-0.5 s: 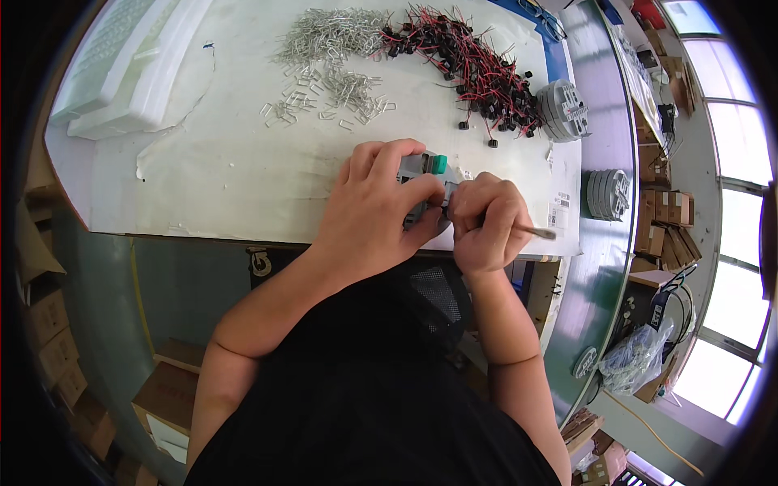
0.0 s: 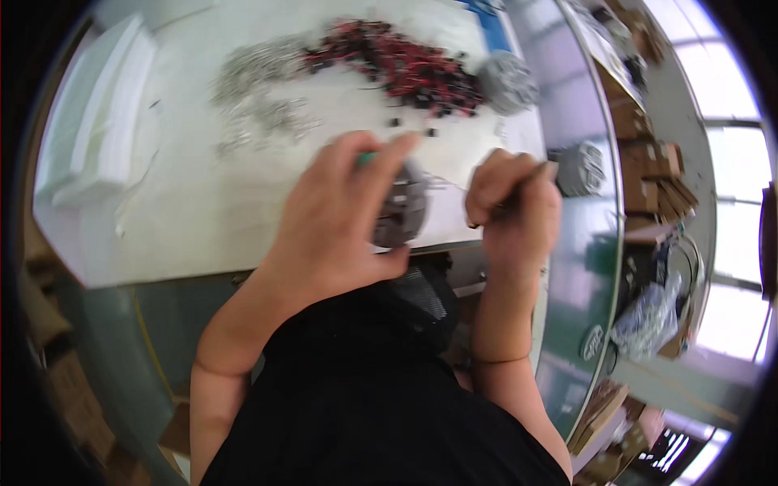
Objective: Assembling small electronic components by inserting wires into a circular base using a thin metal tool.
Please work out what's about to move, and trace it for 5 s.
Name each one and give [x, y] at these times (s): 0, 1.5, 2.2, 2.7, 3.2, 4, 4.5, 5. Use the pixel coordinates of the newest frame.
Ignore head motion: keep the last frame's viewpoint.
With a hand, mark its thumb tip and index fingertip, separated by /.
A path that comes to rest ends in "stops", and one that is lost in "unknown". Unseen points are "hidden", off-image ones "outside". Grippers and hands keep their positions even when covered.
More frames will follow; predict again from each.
round gray plastic base: [396, 202] [372, 204] [371, 206] [369, 207] [370, 209] [443, 172] [622, 238] [622, 238]
thin metal tool: [513, 197] [359, 211] [356, 213] [348, 208] [352, 212] hidden hidden [577, 271]
stack of round gray bases: [576, 170] [576, 170] [576, 170] [576, 170] [576, 170] [576, 170] [576, 170] [610, 228]
round gray plastic base: [591, 168] [591, 168] [591, 168] [591, 168] [591, 168] [591, 168] [591, 168] [632, 230]
left hand: [392, 245]/[406, 148] [370, 260]/[345, 156] [366, 263]/[342, 159] [366, 259]/[341, 157] [364, 262]/[343, 161] [342, 194]/[348, 169] [579, 220]/[574, 215] [605, 212]/[600, 211]
right hand: [556, 165]/[492, 199] [373, 210]/[408, 223] [368, 212]/[404, 219] [362, 211]/[403, 225] [365, 217]/[406, 227] [473, 207]/[488, 176] [627, 231]/[624, 233] [603, 222]/[588, 207]

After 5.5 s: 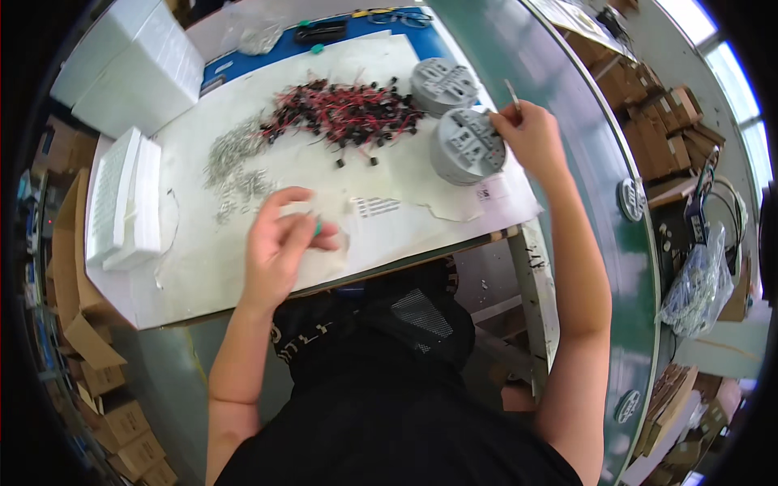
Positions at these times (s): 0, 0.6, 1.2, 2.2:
thin metal tool: [514, 100] [404, 143] [427, 217] [352, 230]
round gray plastic base: [316, 238] [313, 235] [305, 227] [327, 227]
small black component with red and black wires: hidden hidden [367, 214] [351, 208]
left hand: [304, 215]/[312, 205] [326, 266]/[287, 208] [342, 233]/[330, 200] [321, 240]/[313, 226]
right hand: [492, 115]/[502, 119] [374, 169]/[387, 163] [372, 223]/[370, 201] [364, 232]/[357, 226]

